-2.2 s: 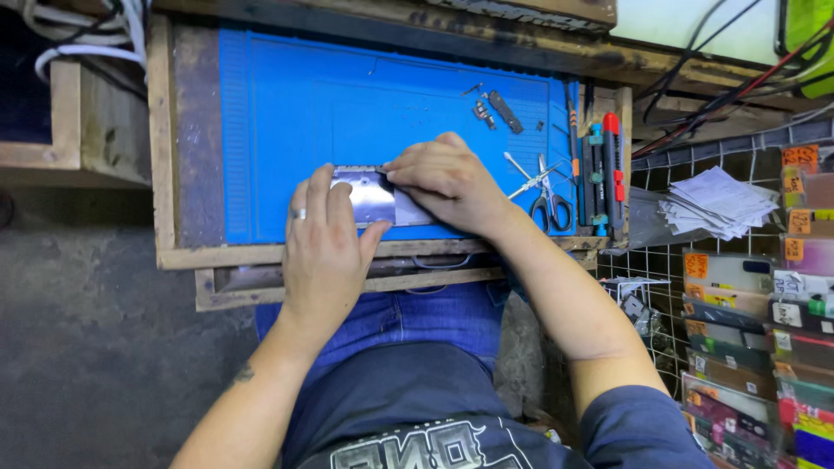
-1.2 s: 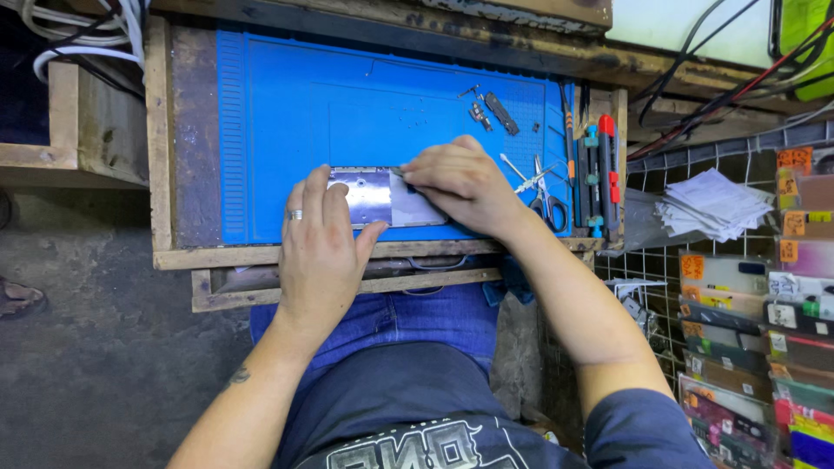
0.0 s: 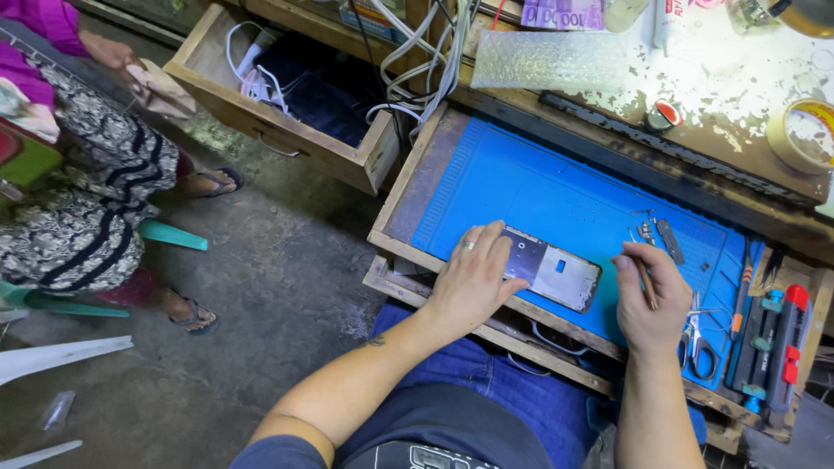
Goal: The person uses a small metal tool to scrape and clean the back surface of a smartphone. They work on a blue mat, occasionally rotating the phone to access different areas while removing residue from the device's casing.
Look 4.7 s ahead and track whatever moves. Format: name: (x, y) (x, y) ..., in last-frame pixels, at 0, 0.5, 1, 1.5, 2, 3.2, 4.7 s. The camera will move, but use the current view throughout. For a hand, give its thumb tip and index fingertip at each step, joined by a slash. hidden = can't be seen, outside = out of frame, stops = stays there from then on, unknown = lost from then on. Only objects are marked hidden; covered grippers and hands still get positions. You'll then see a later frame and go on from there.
silver and black smartphone frame: (542, 267) (548, 272) (560, 278) (551, 277) stops
thin brown-handled metal scraper: (645, 276) (641, 283) (650, 289) (636, 281) (671, 285) (613, 277) (604, 272)
left hand: (522, 287)/(504, 239) (533, 290)/(515, 247) (525, 276)/(507, 231) (510, 268)/(498, 235) (621, 429)/(646, 373) (527, 281)/(520, 251) (522, 279)/(522, 247)
right hand: (621, 257)/(626, 245) (628, 263)/(631, 252) (627, 273)/(629, 263) (616, 272)/(620, 264) (649, 275)/(656, 266) (596, 272)/(600, 263) (584, 266)/(588, 261)

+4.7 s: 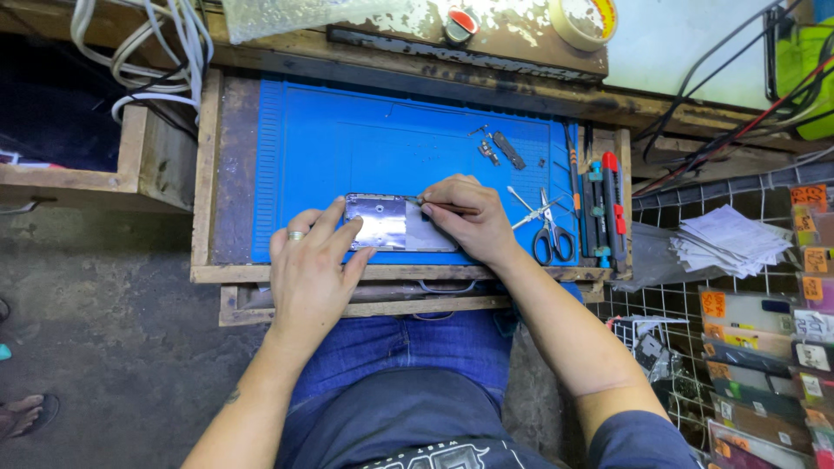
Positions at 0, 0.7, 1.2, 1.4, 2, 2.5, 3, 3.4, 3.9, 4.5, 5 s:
thin brown-handled metal scraper: (446, 206) (442, 209) (447, 208) (446, 206) (437, 204) (426, 202) (413, 201) (403, 200) (442, 202) stops
left hand: (373, 254)/(357, 220) (371, 255)/(357, 222) (372, 251)/(356, 219) (371, 252)/(355, 220) (369, 253)/(355, 222) (368, 252)/(356, 221) (366, 251)/(348, 230) (366, 251)/(345, 227) (360, 238)/(342, 208) (379, 197)/(374, 198) (367, 190)/(366, 189)
right hand: (426, 209)/(427, 202) (422, 210)/(423, 204) (428, 209)/(432, 206) (424, 207)/(428, 204) (416, 207)/(420, 202) (404, 205)/(409, 199) (394, 205)/(398, 195) (382, 203)/(384, 195) (424, 203)/(422, 192) stops

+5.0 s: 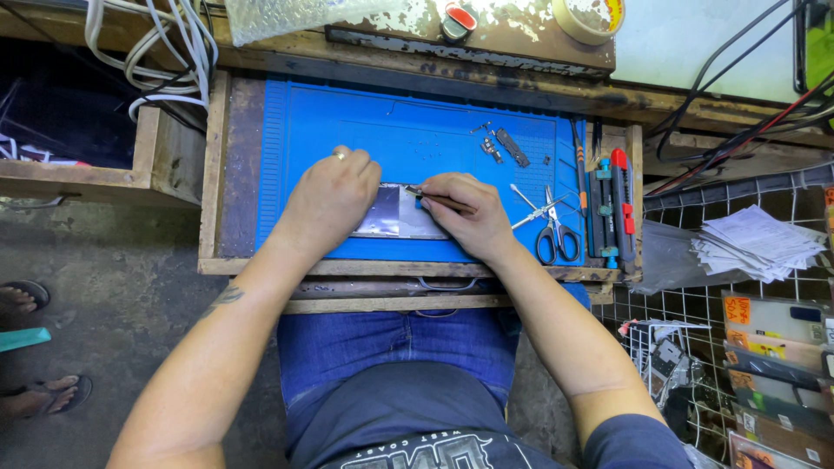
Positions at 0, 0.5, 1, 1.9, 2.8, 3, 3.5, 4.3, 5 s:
thin brown-handled metal scraper: (440, 199) (439, 199) (443, 199) (426, 189) (424, 190) (423, 189) (430, 183) (424, 195) (423, 190)
left hand: (367, 185)/(365, 184) (373, 193)/(371, 194) (377, 192)/(371, 192) (364, 199)/(358, 185) (371, 198)/(364, 190) (383, 189)/(375, 193) (376, 191)/(372, 192) (373, 184)/(364, 185) (350, 224)/(334, 208)
right hand: (425, 202)/(425, 189) (425, 204)/(425, 189) (428, 204)/(427, 189) (407, 193)/(405, 183) (405, 192)/(402, 183) (405, 192)/(402, 184) (412, 186)/(411, 177) (404, 198)/(404, 190) (406, 194)/(404, 186)

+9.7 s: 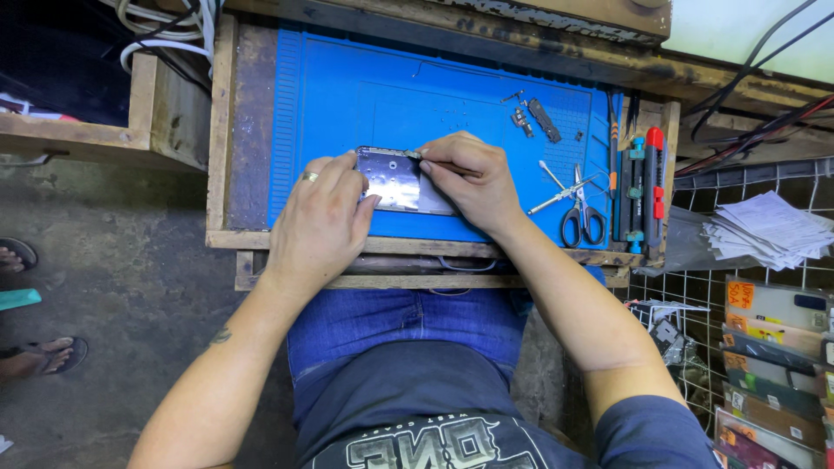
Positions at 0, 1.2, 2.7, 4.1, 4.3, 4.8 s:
thin brown-handled metal scraper: (444, 164) (461, 155) (451, 159) (499, 146) (493, 150) (472, 202)
left hand: (372, 201)/(356, 188) (401, 172)/(394, 170) (194, 177)/(183, 193) (310, 139)/(307, 131) (156, 172)/(160, 159) (422, 219)/(417, 201)
right hand: (425, 167)/(425, 158) (441, 156)/(439, 144) (430, 160)/(430, 149) (479, 145)/(478, 130) (474, 151)/(471, 137) (446, 207)/(443, 198)

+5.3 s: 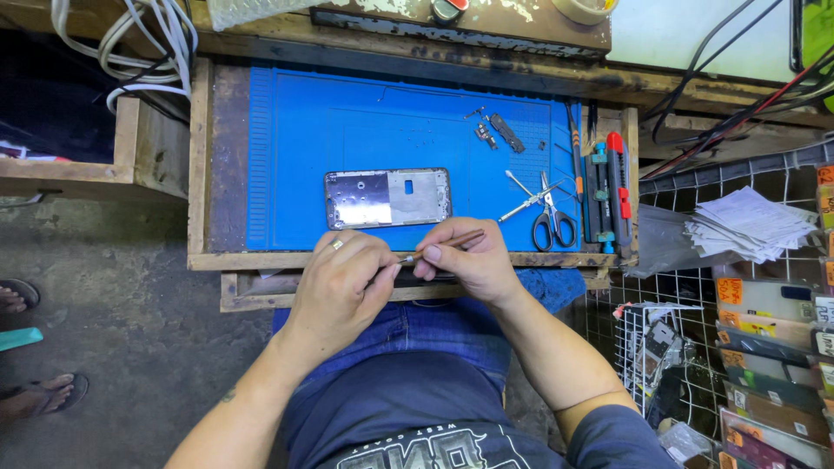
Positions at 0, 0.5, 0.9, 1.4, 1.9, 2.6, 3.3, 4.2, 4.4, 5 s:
silver and black smartphone frame: (388, 198) (388, 198) (384, 194) (377, 214) (376, 221) stops
thin brown-handled metal scraper: (447, 245) (459, 192) (466, 202) (448, 233) (439, 246) (424, 222) (427, 239) (417, 228) (409, 223) (427, 240)
left hand: (394, 271)/(390, 266) (347, 256)/(324, 233) (341, 218)/(330, 191) (332, 210)/(322, 178) (348, 199)/(331, 171) stops
right hand: (431, 250)/(424, 248) (441, 190)/(434, 170) (446, 195)/(441, 176) (433, 232)/(428, 217) (425, 239)/(420, 224) (419, 219)/(417, 205) (408, 225)/(411, 221) (417, 234)/(410, 221) (411, 229)/(405, 216) (424, 238)/(417, 223)

